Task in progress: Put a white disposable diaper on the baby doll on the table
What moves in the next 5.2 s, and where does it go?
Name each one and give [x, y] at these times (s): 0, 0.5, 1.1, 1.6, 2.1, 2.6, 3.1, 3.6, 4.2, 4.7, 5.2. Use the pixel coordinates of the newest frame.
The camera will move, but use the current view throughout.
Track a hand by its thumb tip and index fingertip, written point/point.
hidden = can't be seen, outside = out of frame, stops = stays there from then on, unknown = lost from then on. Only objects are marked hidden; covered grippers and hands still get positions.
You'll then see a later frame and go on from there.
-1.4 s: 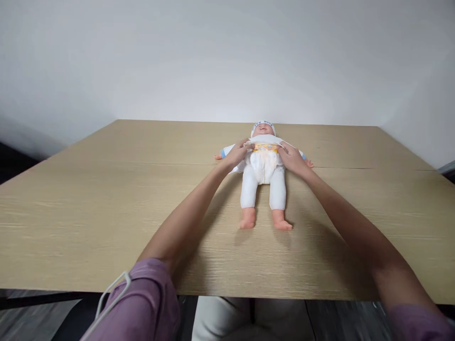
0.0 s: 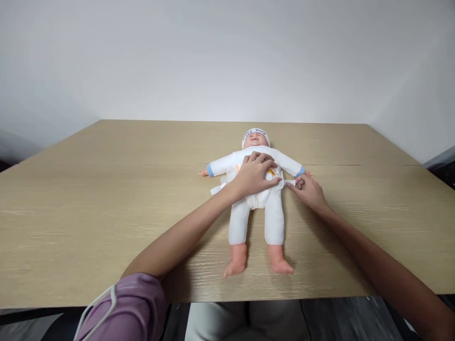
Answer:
left hand: [280, 179]/[277, 169] [278, 179]/[276, 161] [256, 163]/[258, 149] [227, 184]/[219, 183] [234, 167]/[225, 178] [243, 165]/[238, 165] [250, 215]/[248, 215] [255, 206]/[241, 211] [251, 207]/[244, 210] [250, 204]/[237, 194] [248, 199]/[247, 201]
right hand: [285, 182]/[296, 186] [271, 168]/[280, 172] [275, 190]/[268, 171] [256, 176]/[251, 165] [242, 175]/[250, 175] [247, 166]/[251, 170] [264, 212]/[263, 212] [263, 210]/[263, 210] [260, 217]/[262, 209] [265, 203]/[274, 201] [267, 203]/[270, 205]

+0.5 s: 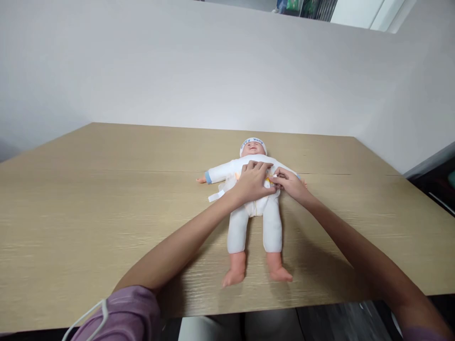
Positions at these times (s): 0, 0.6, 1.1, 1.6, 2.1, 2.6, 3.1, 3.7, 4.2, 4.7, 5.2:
left hand: [276, 188]/[274, 171] [256, 172]/[257, 158] [226, 192]/[217, 191] [234, 175]/[224, 186] [244, 174]/[238, 174] [250, 224]/[247, 223] [254, 215]/[240, 220] [250, 215]/[243, 218] [249, 212]/[236, 202] [248, 207]/[246, 209] [250, 208]/[249, 211]
right hand: [270, 177]/[278, 181] [273, 198]/[266, 179] [256, 184]/[251, 174] [241, 183]/[250, 183] [246, 175]/[250, 178] [263, 220]/[263, 220] [261, 218]/[262, 219] [259, 225]/[260, 217] [264, 211]/[272, 209] [265, 211]/[268, 213] [266, 211]/[268, 215]

